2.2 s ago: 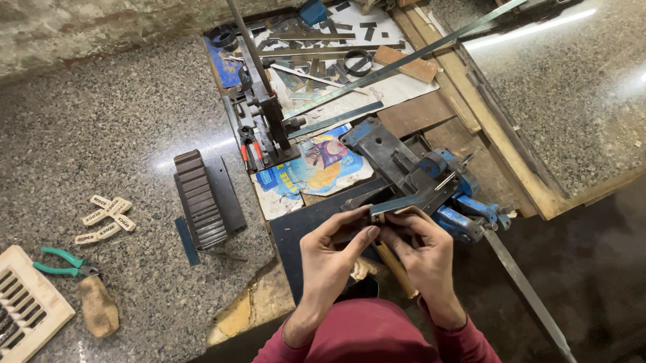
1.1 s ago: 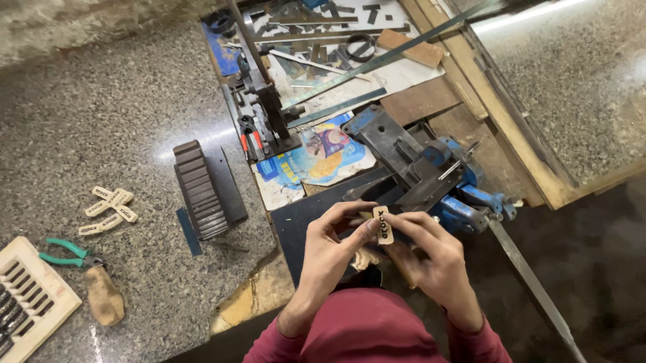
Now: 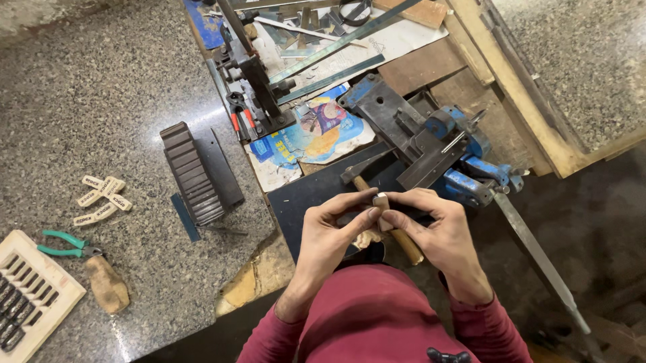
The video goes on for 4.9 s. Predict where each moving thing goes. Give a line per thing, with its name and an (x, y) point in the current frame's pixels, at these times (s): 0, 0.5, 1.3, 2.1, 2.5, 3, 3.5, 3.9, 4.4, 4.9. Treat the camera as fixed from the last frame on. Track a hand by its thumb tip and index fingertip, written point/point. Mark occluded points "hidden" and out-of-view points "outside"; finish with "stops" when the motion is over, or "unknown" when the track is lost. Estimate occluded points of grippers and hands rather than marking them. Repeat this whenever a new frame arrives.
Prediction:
bent blue steel strip: (376, 199) (375, 200) (360, 200) (369, 226) (296, 222) (299, 218) (300, 208) (328, 196) (510, 227) (510, 224)
small wooden block marked crocs: (383, 208) (382, 205) (372, 208) (378, 226) (356, 219) (326, 217) (342, 218) stops
wooden-handled hammer: (392, 224) (392, 224) (392, 224) (392, 224) (392, 224) (392, 224) (363, 202) (436, 245) (645, 336) (625, 285)
left hand: (373, 214)/(375, 192) (372, 213)/(375, 192) (364, 215)/(360, 193) (369, 231)/(365, 213) (287, 215)/(278, 201) (291, 215)/(287, 201) (298, 226)/(301, 218) (327, 215)/(332, 212) (494, 236)/(494, 231) (493, 227)/(497, 222)
right hand: (385, 216)/(385, 196) (383, 219)/(386, 197) (376, 228)/(384, 202) (379, 243)/(378, 221) (358, 230)/(361, 213) (320, 239)/(317, 227) (373, 216)/(386, 200) (401, 265)/(406, 255) (547, 329)/(550, 332) (535, 301)/(554, 285)

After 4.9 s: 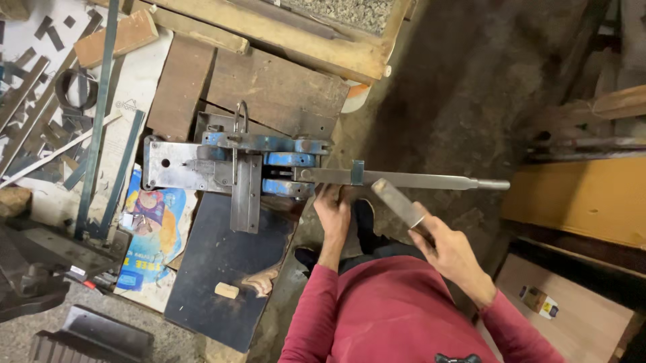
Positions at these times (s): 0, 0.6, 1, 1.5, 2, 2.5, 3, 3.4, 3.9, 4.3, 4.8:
bent blue steel strip: (357, 172) (358, 172) (351, 169) (228, 259) outside outside outside outside (155, 355) (144, 355) (143, 362)
small wooden block marked crocs: (226, 290) (226, 290) (226, 290) (226, 290) (226, 290) (218, 292) outside outside outside outside outside
wooden-handled hammer: (414, 224) (419, 234) (422, 226) (328, 267) (211, 297) (188, 293) stops
left hand: (346, 188)/(346, 182) (343, 187)/(343, 180) (343, 188)/(339, 183) (244, 273)/(220, 255) outside/(148, 359) outside outside outside/(135, 358) outside/(153, 344) outside/(144, 347) outside/(133, 356)
right hand: (414, 236)/(419, 208) (402, 231)/(404, 225) (423, 240)/(425, 214) (354, 279)/(337, 241) (237, 284)/(221, 262) (218, 299)/(221, 286) outside outside/(142, 357) outside/(148, 350) outside/(149, 347) outside/(137, 356)

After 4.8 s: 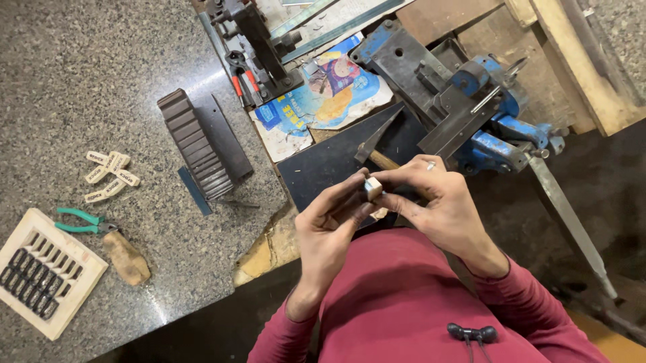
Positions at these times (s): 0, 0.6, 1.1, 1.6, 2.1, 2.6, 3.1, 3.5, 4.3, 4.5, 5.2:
bent blue steel strip: (367, 186) (414, 164) (405, 171) (407, 172) (400, 167) (383, 175) (337, 152) (360, 145) (431, 56) (428, 52) (418, 60)
small wooden block marked crocs: (374, 188) (398, 198) (384, 195) (388, 196) (386, 192) (382, 203) (348, 193) stops
wooden-handled hammer: (386, 161) (386, 161) (386, 161) (386, 161) (386, 161) (386, 161) (386, 161) (399, 173) (403, 185) stops
long steel lever of the blue bending machine: (571, 224) (571, 224) (571, 224) (571, 224) (571, 224) (571, 224) (571, 224) (571, 224) (544, 220) (539, 223) (544, 233)
left hand: (367, 206)/(358, 174) (367, 220)/(346, 177) (378, 215)/(368, 177) (380, 214)/(371, 178) (382, 210)/(367, 172) (368, 206)/(366, 193) (337, 188)/(339, 178) (352, 180)/(352, 169) (414, 79)/(416, 68) (406, 70)/(413, 59) (394, 65)/(406, 58)
right hand: (381, 202)/(378, 177) (395, 225)/(408, 202) (396, 208)/(394, 189) (400, 210)/(397, 194) (398, 205)/(396, 192) (392, 206)/(388, 191) (352, 196)/(350, 189) (411, 190)/(410, 181) (556, 255)/(571, 261) (557, 261)/(572, 268) (576, 269)/(591, 275)

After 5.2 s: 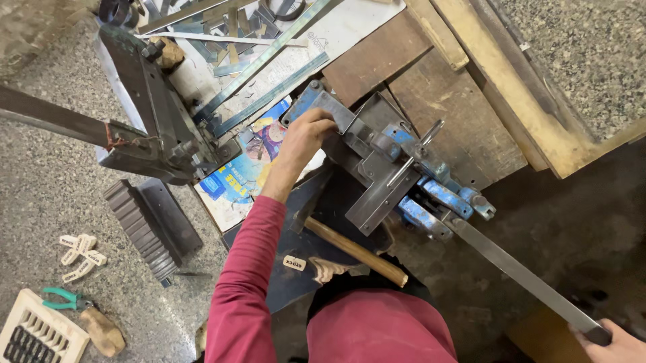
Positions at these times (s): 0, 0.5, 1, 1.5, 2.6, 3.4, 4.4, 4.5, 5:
bent blue steel strip: (349, 125) (353, 125) (346, 126) (338, 129) (177, 309) (196, 315) (201, 342) (206, 337) (203, 354)
small wooden block marked crocs: (295, 263) (295, 263) (295, 263) (295, 263) (285, 271) (211, 337) (226, 331) (230, 329) (235, 341)
long steel lever of the blue bending machine: (525, 276) (522, 281) (522, 273) (518, 266) (469, 356) stops
left hand: (325, 132)/(335, 125) (321, 132)/(335, 126) (319, 136)/(333, 130) (317, 140)/(327, 138) (179, 340)/(166, 326) (196, 341)/(177, 336) outside/(180, 337) outside/(184, 336) outside/(196, 346)
right hand: (558, 320)/(577, 325) (554, 321)/(571, 320) (535, 323)/(530, 317) (549, 301)/(550, 317) (281, 293)/(278, 274) outside/(184, 346) outside/(210, 353) outside/(215, 350) outside

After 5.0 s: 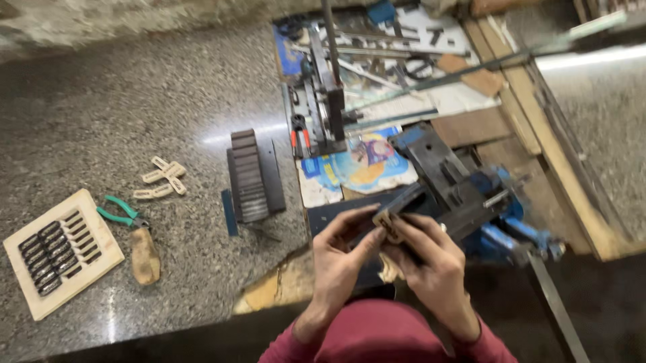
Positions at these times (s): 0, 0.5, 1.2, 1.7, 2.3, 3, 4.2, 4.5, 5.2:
bent blue steel strip: (396, 206) (398, 201) hidden hidden hidden hidden hidden (448, 156) (438, 153)
small wooden block marked crocs: (389, 226) (401, 231) (452, 259) (463, 287) (434, 241) (368, 241) (389, 241) stops
long steel lever of the blue bending machine: (559, 315) (559, 315) (559, 315) (559, 315) (559, 315) (559, 315) (546, 331) (550, 338) (530, 334)
left hand: (379, 234)/(375, 208) (389, 240)/(381, 222) (410, 260)/(440, 244) (424, 292)/(450, 290) (389, 260)/(423, 253) (353, 252)/(365, 246) (427, 175)/(437, 167) (438, 160)/(446, 152) (435, 159)/(441, 151)
right hand: (385, 244)/(392, 216) (398, 245)/(409, 222) (457, 270)/(454, 247) (485, 296)/(462, 276) (454, 255)/(442, 215) (379, 241)/(371, 241) outside outside outside

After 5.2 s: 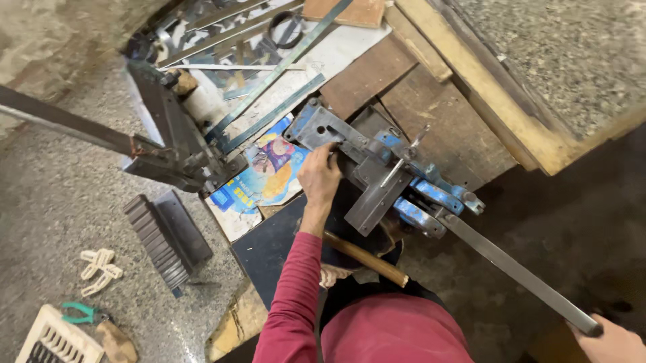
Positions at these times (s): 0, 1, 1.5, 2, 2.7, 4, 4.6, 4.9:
bent blue steel strip: (335, 148) (332, 137) (335, 145) (328, 154) (264, 290) (169, 354) outside (181, 361)
small wooden block marked crocs: (306, 274) (306, 274) (306, 274) (306, 274) (307, 248) (251, 319) (263, 328) (272, 316)
long steel lever of the blue bending machine: (519, 272) (535, 283) (532, 282) (517, 288) (453, 321) stops
left hand: (336, 155)/(336, 145) (331, 158)/(336, 144) (333, 159)/(338, 148) (329, 175)/(334, 165) (267, 299)/(262, 276) (179, 361)/(155, 354) outside outside/(168, 362)
right hand: (564, 322)/(583, 324) (587, 327)/(597, 323) (597, 332)/(601, 325) (594, 340)/(596, 326) (281, 296)/(274, 287) outside outside outside

